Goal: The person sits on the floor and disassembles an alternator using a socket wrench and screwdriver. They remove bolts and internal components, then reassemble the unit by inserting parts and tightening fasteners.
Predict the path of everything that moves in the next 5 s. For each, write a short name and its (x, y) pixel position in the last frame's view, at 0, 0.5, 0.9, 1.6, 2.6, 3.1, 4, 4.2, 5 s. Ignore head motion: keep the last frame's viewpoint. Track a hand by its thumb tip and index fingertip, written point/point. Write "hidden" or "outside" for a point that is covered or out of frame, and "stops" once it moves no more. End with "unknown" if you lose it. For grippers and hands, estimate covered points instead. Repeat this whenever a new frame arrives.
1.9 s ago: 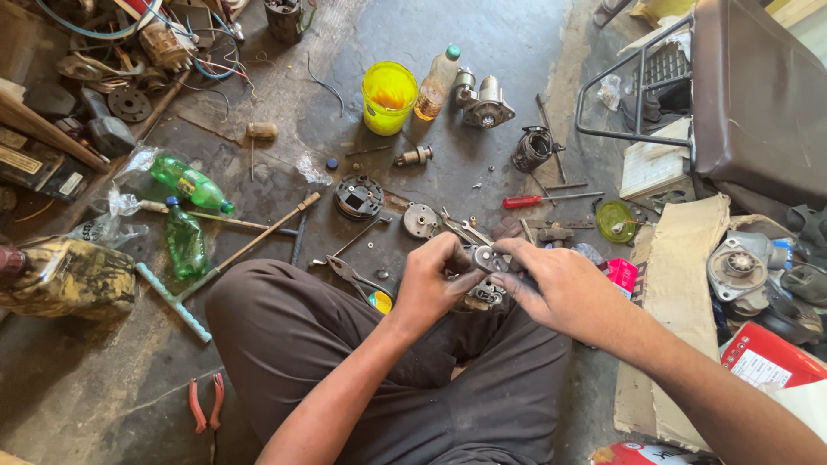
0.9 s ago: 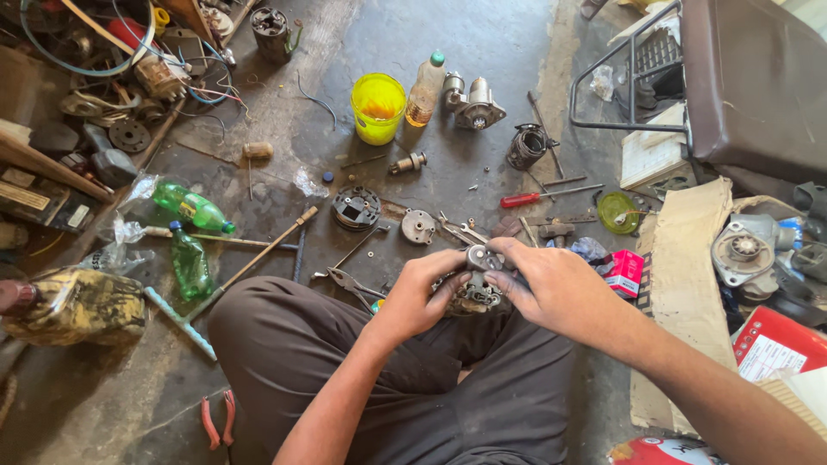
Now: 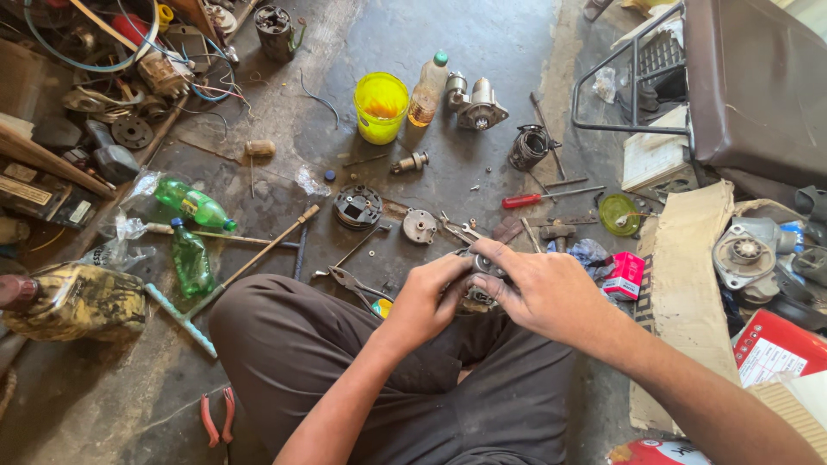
left hand: (470, 283)/(472, 264) (466, 285)/(467, 266) (465, 287)/(471, 267) (469, 285)/(463, 265) (465, 289)/(469, 271) (462, 284)/(464, 268) (462, 286)/(463, 269) (469, 282)/(453, 268) (447, 295)/(458, 270)
right hand: (478, 285)/(478, 242) (468, 286)/(482, 251) (467, 283)/(487, 252) (467, 284)/(485, 259) (463, 286)/(490, 269) (461, 286)/(487, 266) (465, 281)/(485, 259) (464, 280)/(481, 247) (473, 288)/(479, 265)

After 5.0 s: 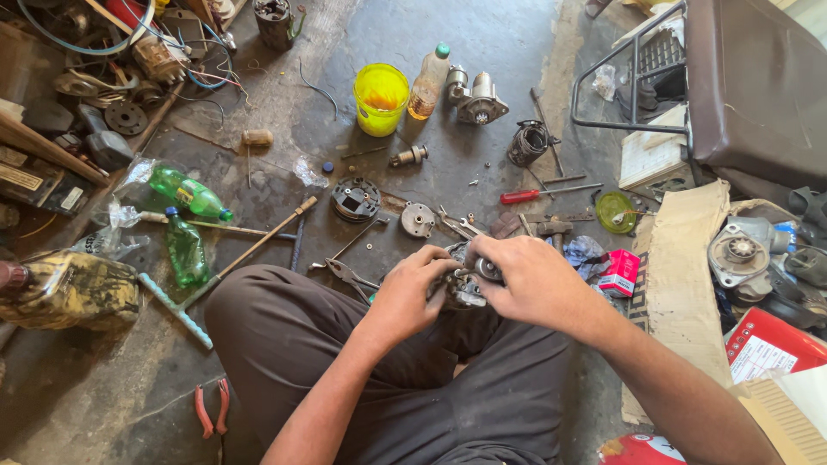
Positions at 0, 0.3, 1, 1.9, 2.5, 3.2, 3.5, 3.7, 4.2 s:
ratchet socket wrench: (487, 267) (491, 267) (485, 271) (533, 410) stops
left hand: (445, 290)/(457, 265) (447, 288)/(459, 268) (451, 287)/(455, 268) (447, 288)/(456, 276) (432, 274)/(443, 251) (441, 275)/(446, 254) stops
right hand: (472, 283)/(479, 260) (469, 273)/(491, 260) (484, 278)/(483, 258) (526, 406)/(536, 388) (456, 290)/(458, 271) stops

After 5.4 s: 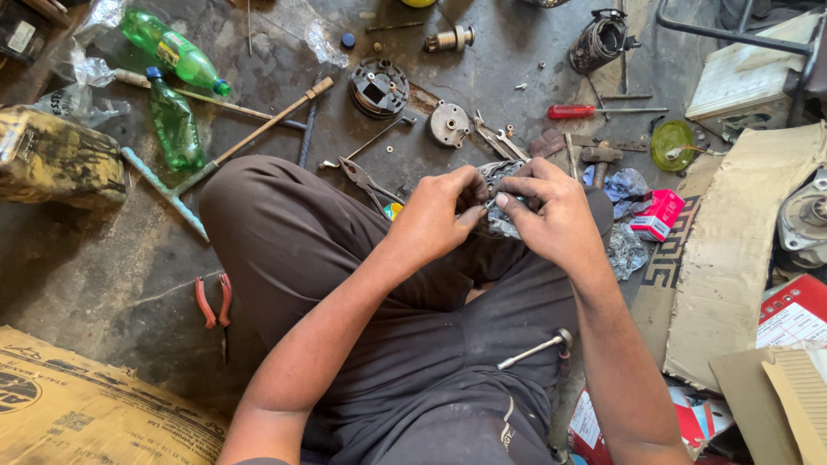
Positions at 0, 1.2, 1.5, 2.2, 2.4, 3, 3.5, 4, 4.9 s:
small metal bolt: hidden hidden hidden hidden hidden (506, 186) (509, 200) (512, 211) (559, 103)
left hand: (483, 212)/(477, 195) (482, 211)/(477, 194) (483, 211)/(477, 195) (482, 213)/(482, 200) (483, 213)/(481, 200) (489, 190)/(492, 188) (490, 197)/(502, 191) (493, 205)/(502, 208) (490, 237)/(473, 191)
right hand: (500, 200)/(500, 182) (500, 202)/(500, 185) (499, 201)/(500, 184) (498, 199)/(500, 183) (501, 201)/(501, 188) (512, 190)/(512, 174) (509, 214)/(521, 194) (506, 222)/(517, 198) (545, 110)/(554, 107)

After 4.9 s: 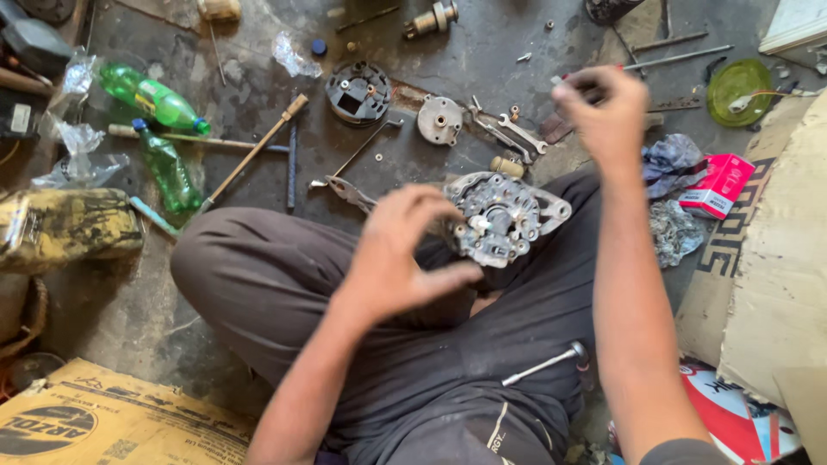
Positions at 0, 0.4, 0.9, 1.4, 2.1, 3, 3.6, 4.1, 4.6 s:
ratchet socket wrench: (567, 354) (567, 354) (567, 354) (567, 354) (567, 354) (567, 354) (534, 344) stops
red-handled screwdriver: (653, 63) (653, 63) (653, 63) (653, 63) (653, 63) (653, 63) (653, 63) (635, 68) (662, 112)
small metal bolt: (558, 81) (504, 112) stops
left hand: (473, 262)/(449, 212) (500, 281)/(465, 234) (496, 276)/(467, 238) (457, 257)/(460, 200) (467, 245)/(464, 206) (466, 269)/(467, 190) (480, 273)/(465, 174) (481, 270)/(464, 170) (506, 270)/(472, 179)
right hand: (550, 85)/(561, 80) (499, 106)/(509, 100) (503, 108)/(514, 96) (519, 191)/(504, 184) (488, 237)/(495, 209) (610, 330)/(614, 302) (551, 346)/(549, 315) (587, 83)/(572, 51) unknown

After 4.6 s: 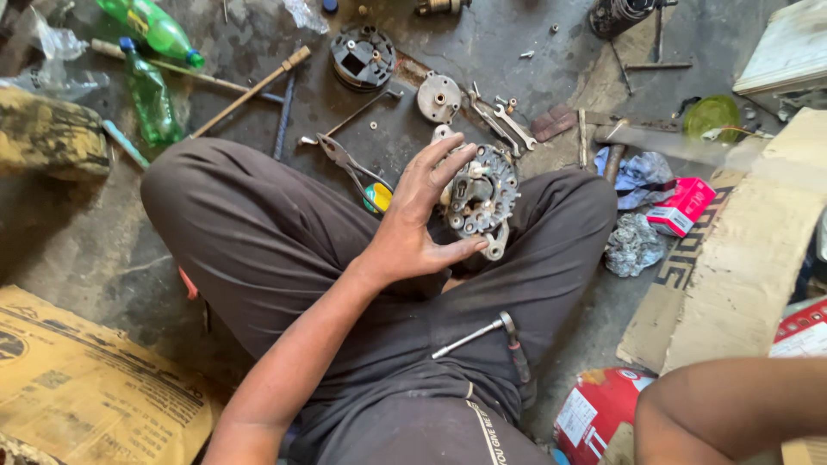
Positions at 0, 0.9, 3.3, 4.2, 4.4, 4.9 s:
alternator: (477, 192) (450, 192) (468, 171) stops
red-handled screwdriver: (636, 120) (694, 277) hidden (607, 280) (631, 299) (635, 250)
left hand: (481, 243)/(463, 146) (489, 221)/(453, 131) (511, 273)/(455, 173) (510, 277)/(458, 173) (510, 277)/(458, 172) (506, 271)/(457, 160)

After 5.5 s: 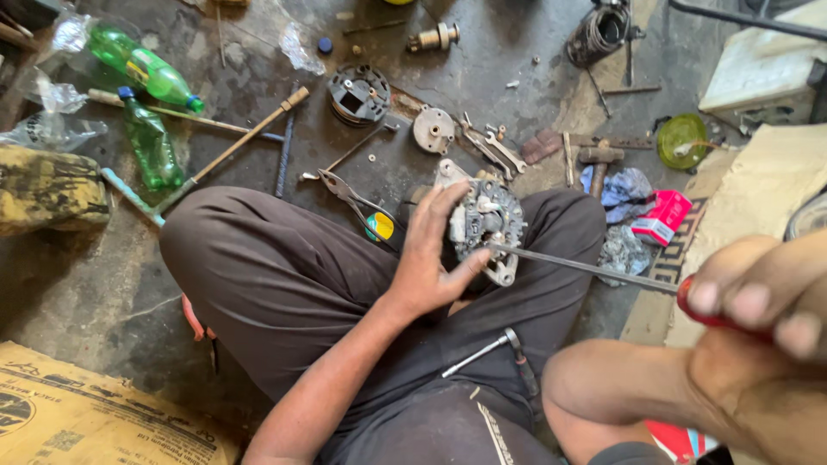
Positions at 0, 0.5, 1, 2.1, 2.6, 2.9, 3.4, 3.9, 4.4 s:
alternator: (482, 221) (488, 226) (497, 228) (515, 244) (615, 331) stops
red-handled screwdriver: (653, 284) (644, 298) (617, 291) outside (708, 292) (697, 286) (749, 281) (661, 263) (673, 268)
left hand: (489, 258)/(461, 187) (475, 251)/(459, 201) (465, 250)/(454, 198) (465, 241)/(452, 189) (536, 274)/(563, 261) (560, 265)/(574, 248) (567, 270)/(594, 247) (551, 259)/(575, 246) (553, 252)/(549, 232)
right hand: (695, 359)/(752, 364) (692, 356)/(755, 359) outside/(796, 377) outside outside/(787, 358) outside outside outside/(793, 284) outside

